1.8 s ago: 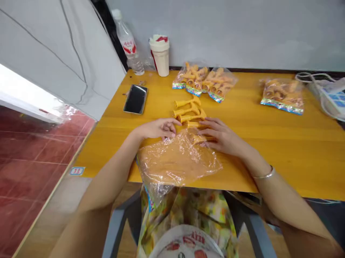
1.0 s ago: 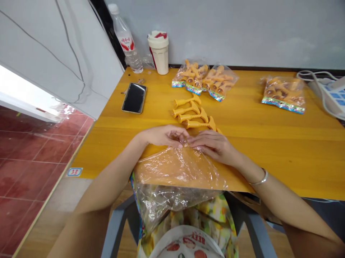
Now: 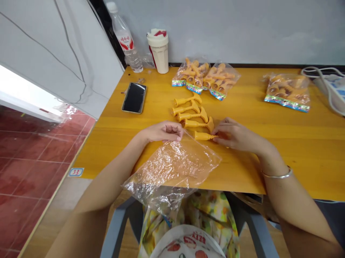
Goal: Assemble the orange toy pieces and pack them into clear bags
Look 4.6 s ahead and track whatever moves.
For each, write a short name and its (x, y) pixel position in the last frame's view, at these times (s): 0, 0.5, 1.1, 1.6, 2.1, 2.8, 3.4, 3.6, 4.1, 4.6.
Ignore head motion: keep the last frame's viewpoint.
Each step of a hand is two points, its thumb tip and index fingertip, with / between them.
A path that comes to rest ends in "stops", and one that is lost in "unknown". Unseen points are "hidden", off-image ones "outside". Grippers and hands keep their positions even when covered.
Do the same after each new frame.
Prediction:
orange toy hammer: (207, 136) (201, 141) (192, 154) (187, 152) (183, 162) (172, 174) (174, 173) stops
left hand: (182, 141)/(179, 139) (185, 140)/(182, 138) (189, 137)/(187, 137) (193, 131)/(190, 132) (195, 133)/(191, 134) (194, 133)/(191, 134) (184, 129)/(180, 129) (184, 129)/(180, 128) stops
right hand: (214, 140)/(212, 138) (207, 145)/(203, 142) (201, 153)/(194, 151) (198, 151)/(192, 137) (196, 150)/(198, 161) (196, 163)/(192, 168) (211, 128)/(208, 121) (209, 132)/(208, 124) stops

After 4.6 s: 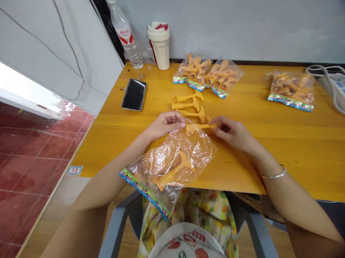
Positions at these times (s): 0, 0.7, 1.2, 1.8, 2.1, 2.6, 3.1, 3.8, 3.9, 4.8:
clear plastic bag with colorful header: (169, 168) (168, 166) (165, 168) (168, 161) (168, 164) (168, 166) (169, 163) (168, 162) (168, 162) (165, 162)
orange toy hammer: (201, 127) (201, 131) (187, 144) (183, 141) (179, 150) (175, 161) (172, 164) (171, 165) stops
orange toy hammer: (192, 114) (192, 114) (192, 114) (192, 114) (192, 114) (192, 114) (192, 113) (206, 120) (209, 121) (194, 135)
left hand: (186, 126)/(183, 125) (187, 125)/(182, 125) (194, 131)/(190, 131) (191, 123)/(188, 123) (195, 127)/(191, 126) (197, 130)/(193, 131) (193, 126)/(189, 126) (190, 123)/(186, 123) stops
right hand: (213, 129)/(210, 125) (215, 133)/(210, 127) (201, 142)/(198, 137) (202, 143)/(192, 148) (197, 152)/(193, 155) (194, 152)/(186, 146) (207, 130)/(200, 119) (217, 125)/(215, 123) (218, 123)/(215, 115) (206, 133)/(201, 129)

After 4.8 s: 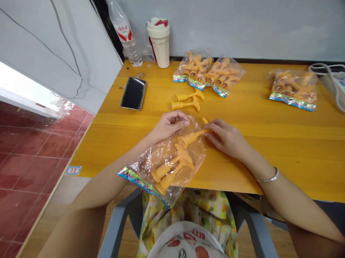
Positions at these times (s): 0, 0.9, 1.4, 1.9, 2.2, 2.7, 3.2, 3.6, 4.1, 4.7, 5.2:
orange toy hammer: (169, 165) (166, 167) (164, 166) (162, 167) (160, 166) (162, 164) hidden hidden hidden hidden hidden
orange toy hammer: (195, 135) (175, 148) (163, 158) (157, 160) (155, 160) (159, 158) hidden hidden hidden hidden hidden
orange toy hammer: (186, 105) (186, 105) (186, 105) (182, 106) (210, 116) (198, 118) (184, 148) (181, 164) (183, 165) (182, 164) (182, 158)
orange toy hammer: (190, 95) (190, 95) (190, 95) (190, 95) (190, 95) (190, 95) (190, 95) (190, 95) (188, 95) (202, 110) (184, 125)
left hand: (191, 123)/(187, 123) (196, 129)/(192, 128) (190, 122)/(186, 122) (186, 119)/(183, 120) (185, 117)/(181, 119) (186, 118)/(183, 118) (187, 118)/(183, 119) (187, 119)/(184, 120) (185, 116)/(181, 117) (183, 114)/(180, 115) (181, 112)/(178, 114)
right hand: (207, 133)/(202, 128) (194, 149)/(190, 141) (202, 135)/(194, 134) (185, 113)/(183, 104) (204, 111)/(206, 90) (200, 114)/(209, 107) (189, 135)/(197, 134) (194, 149)/(197, 155) (191, 107)/(187, 101) (214, 100)/(213, 94) (198, 114)/(199, 117)

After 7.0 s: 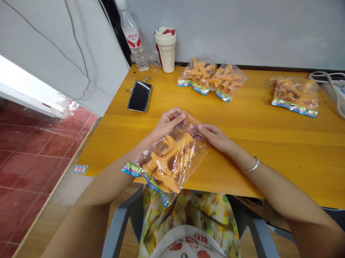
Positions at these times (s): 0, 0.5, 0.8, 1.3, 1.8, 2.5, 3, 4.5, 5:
orange toy hammer: (175, 148) (183, 147) (181, 148) hidden hidden hidden hidden hidden hidden
left hand: (187, 116)/(184, 118) (186, 115)/(184, 118) (185, 115)/(184, 118) (186, 116)/(184, 118) (187, 116)/(184, 118) (186, 116)/(184, 119) (187, 116)/(183, 118) (186, 115)/(184, 118) (182, 110)/(178, 114)
right hand: (197, 126)/(187, 131) (199, 124)/(190, 133) (199, 123)/(193, 133) (201, 121)/(193, 132) (199, 123)/(192, 133) (199, 123)/(191, 132) (199, 124)/(190, 132) (199, 124)/(190, 131) (198, 126)/(194, 135)

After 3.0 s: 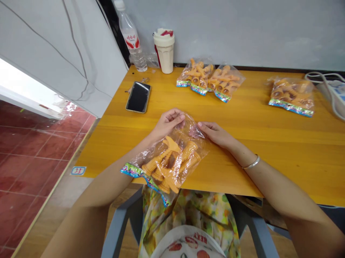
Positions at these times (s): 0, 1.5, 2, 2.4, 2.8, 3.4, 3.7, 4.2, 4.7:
clear plastic bag with colorful header: (167, 159) (167, 159) (167, 153) (177, 146) (177, 149) (194, 129) (216, 127) (205, 127) (204, 127)
left hand: (185, 116)/(182, 119) (185, 116)/(183, 118) (181, 110)/(177, 114) (183, 115)/(181, 118) (187, 118)/(183, 121) (178, 91)/(180, 95) (180, 115)/(184, 116) (181, 144)/(179, 147) (183, 136)/(179, 140)
right hand: (198, 124)/(189, 132) (197, 124)/(189, 131) (197, 126)/(193, 135) (205, 117)/(209, 125) (204, 119)/(203, 126) (215, 100)/(206, 102) (223, 124)/(213, 123) (214, 150)/(214, 151) (207, 142)/(216, 146)

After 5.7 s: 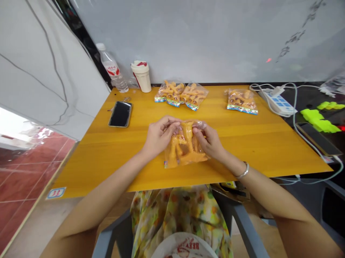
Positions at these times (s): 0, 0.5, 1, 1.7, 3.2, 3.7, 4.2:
clear plastic bag with colorful header: (185, 145) hidden hidden (221, 99) stops
clear plastic bag with colorful header: (194, 95) (194, 95) (194, 95) (190, 118) (175, 104) (131, 96) hidden
bunch of orange toy hammers: (194, 94) (194, 94) (194, 94) (192, 117) (185, 117) (179, 124) (179, 124)
left hand: (180, 123)/(180, 125) (181, 125)/(181, 130) (181, 126)/(181, 129) (169, 121)/(168, 119) (166, 84)/(162, 80) (94, 77)/(90, 78) unknown

